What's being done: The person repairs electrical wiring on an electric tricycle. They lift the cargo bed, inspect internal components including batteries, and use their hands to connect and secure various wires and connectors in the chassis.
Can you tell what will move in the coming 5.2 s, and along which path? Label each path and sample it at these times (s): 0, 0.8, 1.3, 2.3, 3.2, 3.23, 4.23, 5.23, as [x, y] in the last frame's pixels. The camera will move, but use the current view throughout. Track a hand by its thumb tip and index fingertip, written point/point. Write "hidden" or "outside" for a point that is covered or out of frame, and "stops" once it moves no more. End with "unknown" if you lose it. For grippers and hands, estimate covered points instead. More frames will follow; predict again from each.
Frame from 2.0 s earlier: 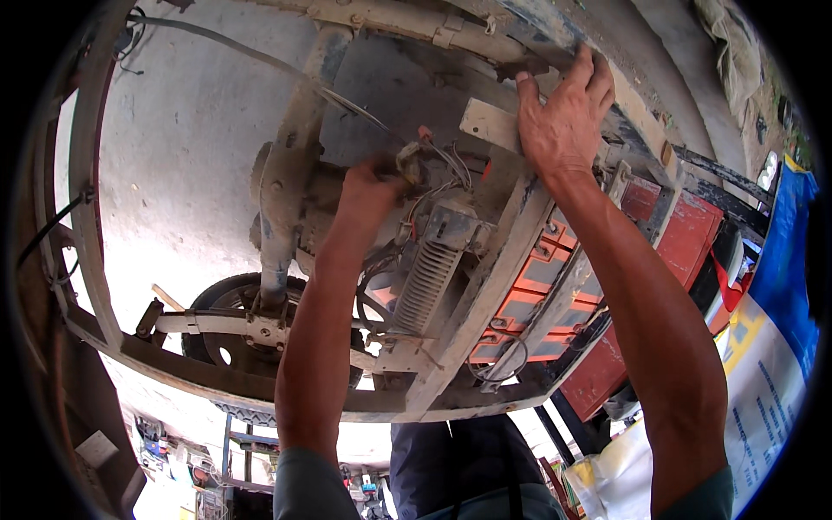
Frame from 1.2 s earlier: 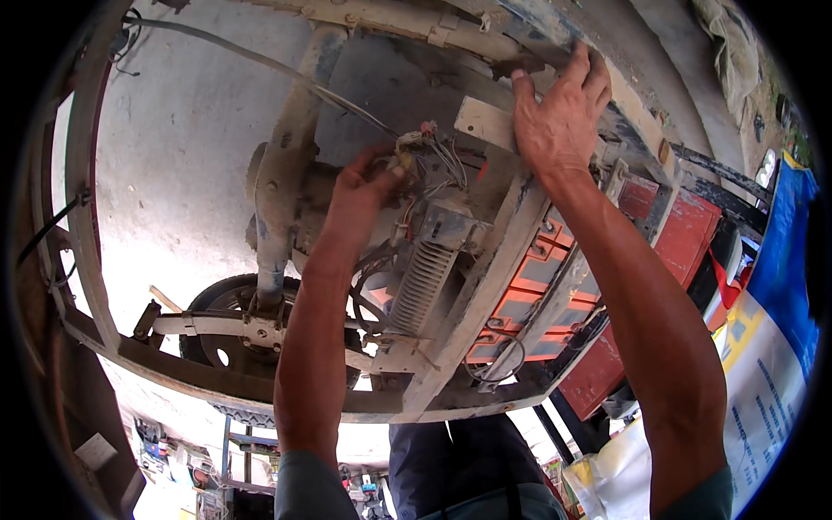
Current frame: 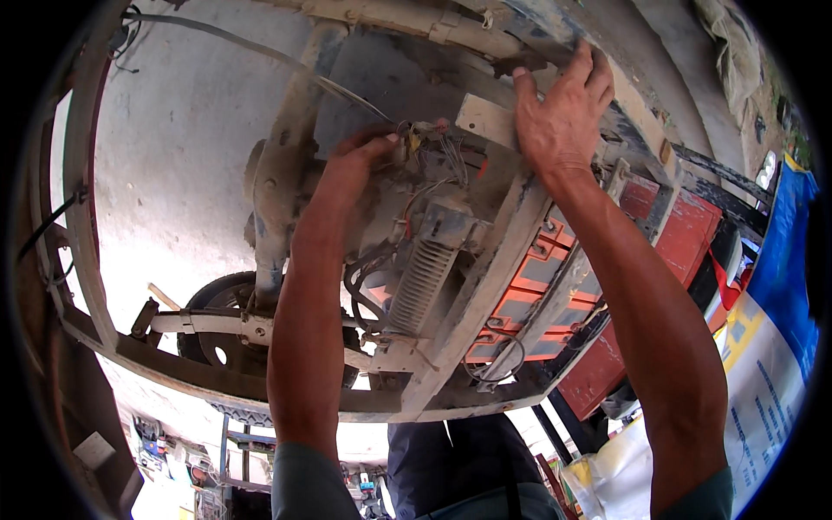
bundle of coloured wires with connectors: [426, 146] [424, 160] [419, 161] [424, 165] [420, 154] [419, 155] hidden [385, 172]
left hand: [390, 144]/[396, 134] [389, 186]/[394, 147] [391, 182]/[396, 149] [401, 148]/[413, 153] [397, 132]/[410, 137] [398, 133]/[410, 138] [431, 137]/[434, 106] [443, 118]/[438, 102]
right hand: [523, 72]/[583, 43] [525, 70]/[587, 42] [527, 71]/[588, 42] [526, 72]/[588, 44] [521, 75]/[581, 47] [520, 74]/[581, 46] [502, 74]/[563, 46] [502, 81]/[556, 47]

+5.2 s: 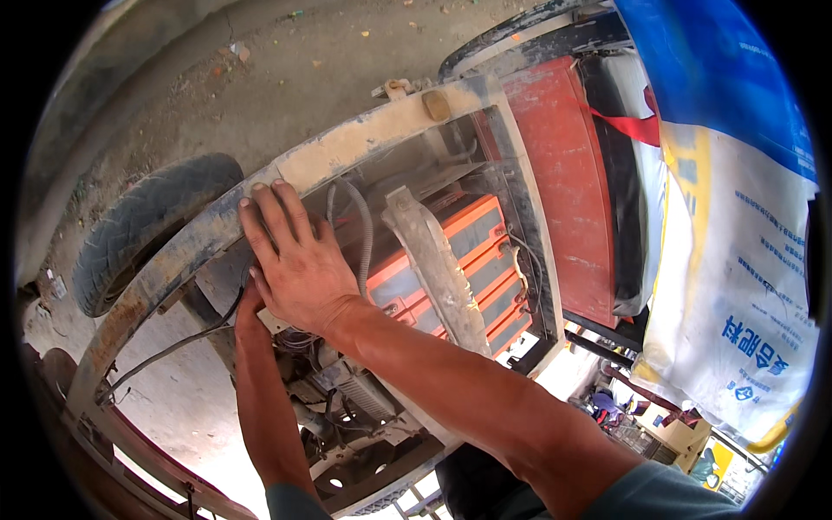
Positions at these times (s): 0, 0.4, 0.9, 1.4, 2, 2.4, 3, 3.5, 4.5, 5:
bundle of coloured wires with connectors: [294, 342] [291, 342] [290, 329] [291, 332] [299, 329] [302, 323] [302, 323] [302, 323] hidden hidden
left hand: [290, 263]/[281, 246] [282, 259]/[281, 246] [289, 255]/[292, 248] [283, 277]/[291, 266] [294, 293]/[291, 283] [261, 339]/[249, 323] [444, 445]/[414, 446] [438, 437]/[419, 432] [434, 432]/[421, 429] [449, 439]/[431, 446]
right hand: [262, 272]/[253, 204] [260, 268]/[256, 201] [267, 244]/[261, 194] [269, 233]/[264, 189] [264, 230]/[262, 180] [251, 229]/[249, 178] [265, 247]/[270, 188] [472, 391]/[473, 369] [485, 364]/[484, 346] [482, 349]/[476, 320]

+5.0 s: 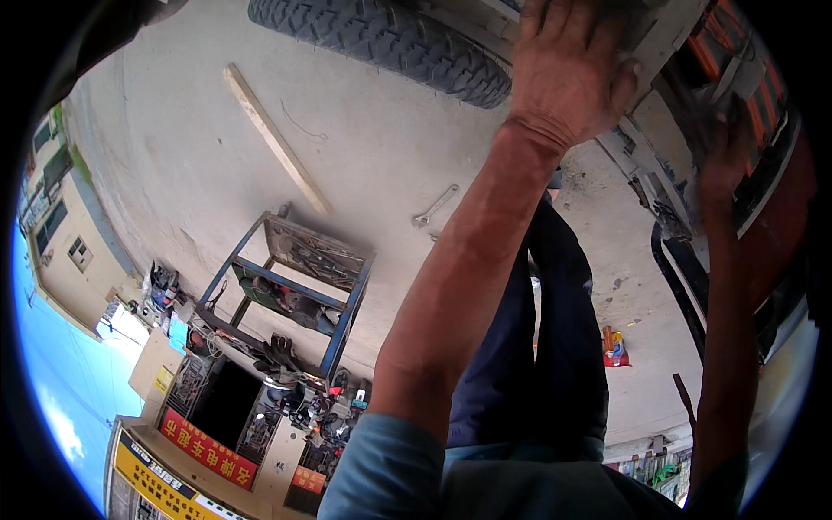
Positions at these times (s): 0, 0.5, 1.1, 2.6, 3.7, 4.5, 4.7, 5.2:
left hand: [625, 72]/[616, 25] [436, 246]/[429, 238] [364, 205]/[363, 201] [353, 233]/[357, 233] [346, 316]/[350, 309] [180, 216]/[184, 211] [153, 195]/[156, 192] [81, 91]/[85, 83]
right hand: [717, 111]/[733, 95] [733, 97]/[748, 85] [363, 41]/outside [392, 5]/outside [460, 228]/[483, 216] [76, 114]/[82, 106] [58, 119]/[61, 115] unknown

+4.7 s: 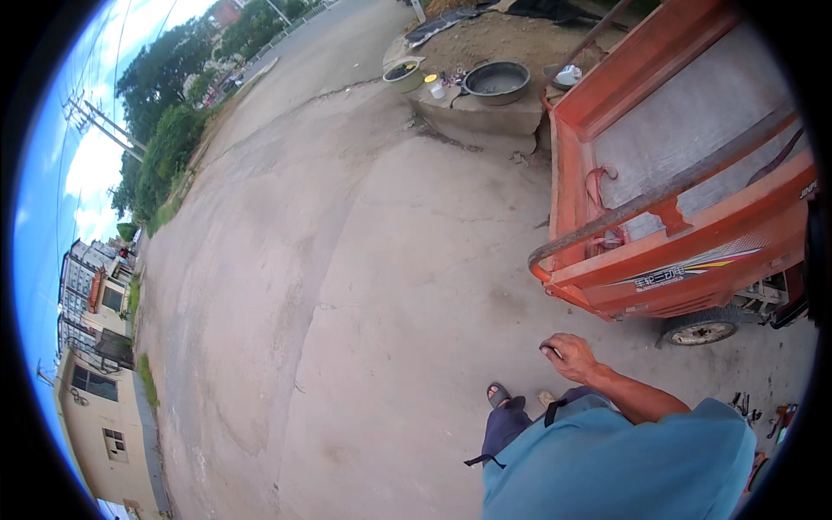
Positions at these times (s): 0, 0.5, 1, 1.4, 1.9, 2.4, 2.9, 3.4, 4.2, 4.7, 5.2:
long dark grey cable: hidden hidden hidden hidden [592, 91] [592, 91] [592, 91] [592, 91] [613, 73] [508, 39] [499, 128]
left hand: [483, 501]/[483, 499] [365, 345]/[365, 339] [375, 329]/[378, 330] [383, 227]/[386, 229] [468, 152]/[470, 155] [507, 168]/[508, 171] [521, 151]/[524, 154] [583, 120]/[589, 120] [583, 75]/[587, 74] [504, 42]/[511, 43] [485, 80]/[504, 78]
right hand: [546, 351]/[546, 348] [523, 265]/[525, 261] [507, 153]/[509, 150] [520, 134]/[525, 134] [549, 139]/[564, 136] [553, 162]/[573, 156] [549, 164]/[565, 161] [543, 162]/[560, 163] [543, 157]/[559, 159] [522, 100]/[526, 111] [466, 123]/[477, 133]

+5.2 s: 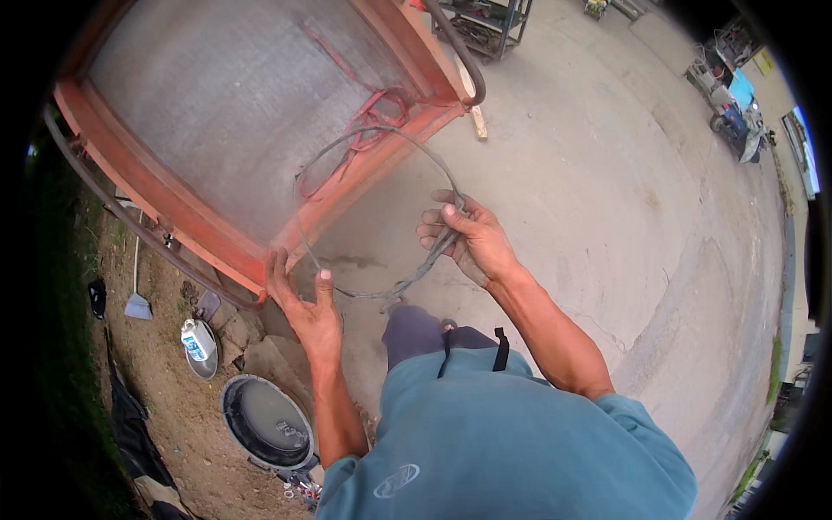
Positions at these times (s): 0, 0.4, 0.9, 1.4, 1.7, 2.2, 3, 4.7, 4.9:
long dark grey cable: [422, 146] [508, 185] [556, 163] [584, 97] [566, 68] [547, 52] outside [304, 10] [300, 10]
left hand: [327, 270]/[299, 249] [463, 216]/[458, 202] [525, 152]/[526, 152] [557, 103]/[558, 101] [480, 41]/[480, 39] outside outside [290, 34]/[290, 34] [290, 20]/[290, 22]
right hand: [447, 208]/[437, 201] [549, 163]/[535, 158] [598, 161]/[592, 166] [615, 95]/[612, 100] [630, 74]/[622, 75] [662, 90]/[656, 91] outside outside outside

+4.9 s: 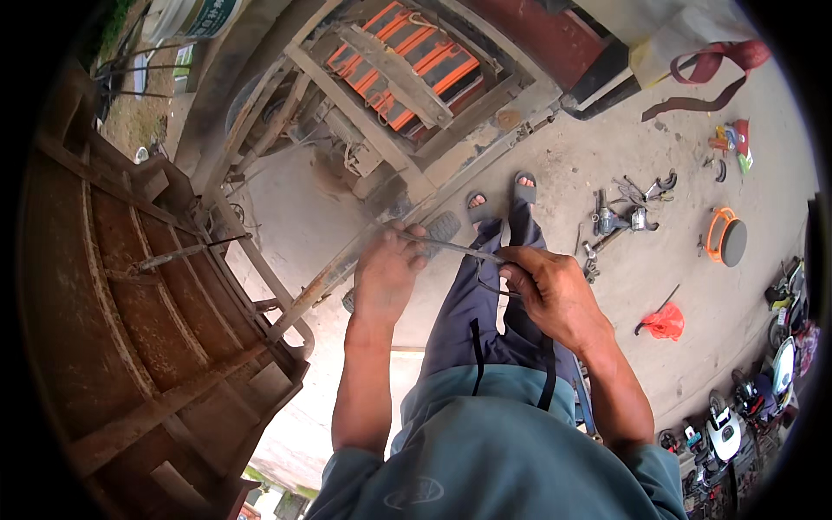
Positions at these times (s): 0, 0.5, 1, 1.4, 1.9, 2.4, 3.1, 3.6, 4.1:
long dark grey cable: [458, 248] [400, 192] [303, 99] [273, 65] [251, 63] [260, 72] outside [301, 7] outside
bundle of coloured wires with connectors: hidden hidden hidden [334, 111] [356, 113] [352, 121] [383, 122] [361, 120] [370, 119]
left hand: [381, 233]/[395, 223] [315, 220]/[319, 207] [261, 152]/[268, 133] [316, 142]/[327, 141] [335, 120]/[352, 117] [326, 129]/[342, 125] [367, 105]/[368, 107] [341, 100]/[352, 102] [356, 101]/[359, 104]
right hand: [508, 277]/[506, 260] [470, 184]/[462, 175] [355, 79]/[359, 81] [288, 58]/[288, 50] [261, 57]/[254, 54] [266, 56]/[260, 55] outside outside outside

